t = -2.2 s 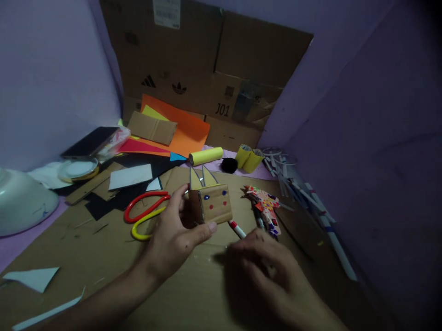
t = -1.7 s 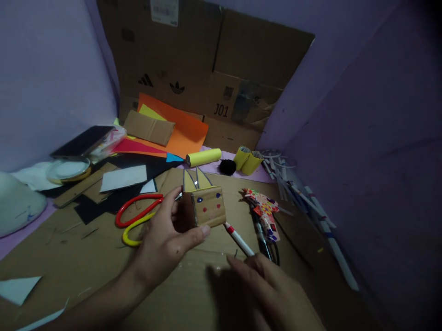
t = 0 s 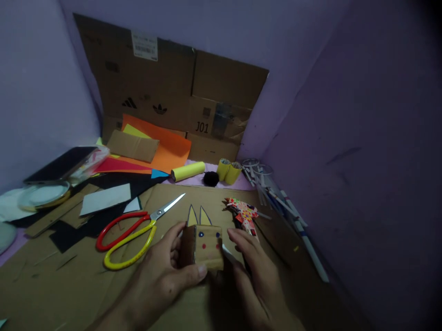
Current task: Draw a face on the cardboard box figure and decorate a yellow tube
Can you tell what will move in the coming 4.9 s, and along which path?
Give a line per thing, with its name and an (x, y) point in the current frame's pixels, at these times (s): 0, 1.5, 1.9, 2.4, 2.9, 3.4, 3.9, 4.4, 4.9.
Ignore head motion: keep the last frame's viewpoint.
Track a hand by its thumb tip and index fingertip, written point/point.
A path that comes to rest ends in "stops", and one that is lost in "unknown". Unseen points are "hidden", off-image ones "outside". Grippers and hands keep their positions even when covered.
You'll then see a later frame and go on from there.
cardboard box figure with yellow ears: (206, 247) (204, 249) (206, 246) (206, 247) (210, 255) (211, 256) (214, 260) (211, 253) (214, 258)
left hand: (207, 260)/(191, 223) (207, 267)/(200, 232) (204, 263)/(190, 221) (204, 265)/(188, 217) (210, 276)/(192, 221) (208, 278)/(194, 223) (208, 281)/(196, 225) (208, 273)/(189, 222) (211, 278)/(194, 225)
right hand: (240, 264)/(228, 236) (234, 266)/(218, 240) (235, 246)/(234, 228) (222, 244)/(225, 214) (225, 251)/(227, 216) (227, 252)/(228, 216) (233, 257)/(227, 222) (240, 254)/(229, 223) (229, 252)/(229, 219)

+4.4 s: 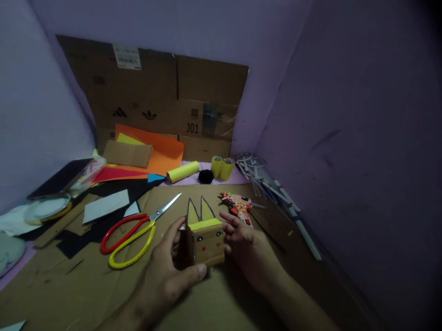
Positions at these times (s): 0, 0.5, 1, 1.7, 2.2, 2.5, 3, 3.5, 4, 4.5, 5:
cardboard box figure with yellow ears: (207, 244) (210, 248) (206, 244) (206, 244) (208, 246) (208, 247) (208, 248) (188, 219) (186, 218) (191, 224) (201, 235)
white marker with red tip: hidden hidden hidden hidden hidden hidden hidden (227, 247) (222, 236) (262, 220) (263, 255)
left hand: (203, 261)/(186, 219) (206, 265)/(190, 221) (205, 261)/(189, 220) (205, 262)/(193, 221) (206, 266)/(191, 221) (206, 265)/(190, 221) (207, 266)/(191, 221) (192, 236)/(177, 206) (187, 234)/(172, 203) (191, 240)/(182, 205) (201, 251)/(184, 214)
right hand: (232, 241)/(222, 215) (222, 240)/(222, 212) (224, 240)/(223, 211) (222, 233)/(218, 225) (223, 235)/(219, 229) (223, 234)/(220, 230) (222, 233)/(222, 230) (231, 223)/(230, 216) (222, 240)/(218, 237) (247, 217)/(242, 198) (236, 239)/(231, 234)

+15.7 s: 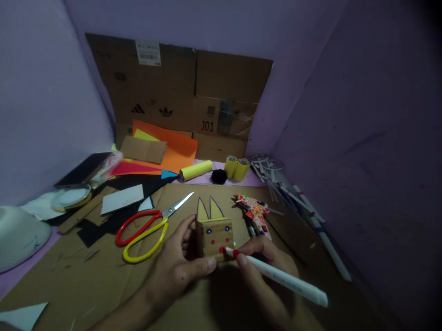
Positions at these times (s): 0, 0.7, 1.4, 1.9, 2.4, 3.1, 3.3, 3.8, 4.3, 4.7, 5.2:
white marker with red tip: (276, 274) (278, 274) (277, 275) (281, 277) (278, 281) (279, 260) stops
right hand: (240, 251)/(239, 264) (241, 251)/(241, 264) (240, 253)/(240, 266) (243, 252)/(242, 265) (237, 256)/(237, 268) (245, 240)/(245, 251) stops

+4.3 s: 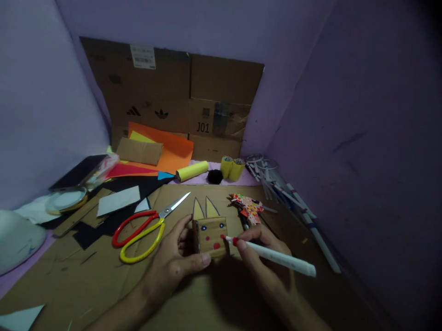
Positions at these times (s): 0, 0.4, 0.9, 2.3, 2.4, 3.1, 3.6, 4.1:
white marker with red tip: (271, 255) (271, 255) (269, 255) (260, 264) stops
right hand: (238, 238)/(237, 248) (237, 239)/(237, 249) (237, 238)/(236, 248) (228, 249)/(227, 256) (229, 247)/(228, 255) (227, 245)/(226, 252) (226, 248)/(225, 256) (228, 246)/(228, 253)

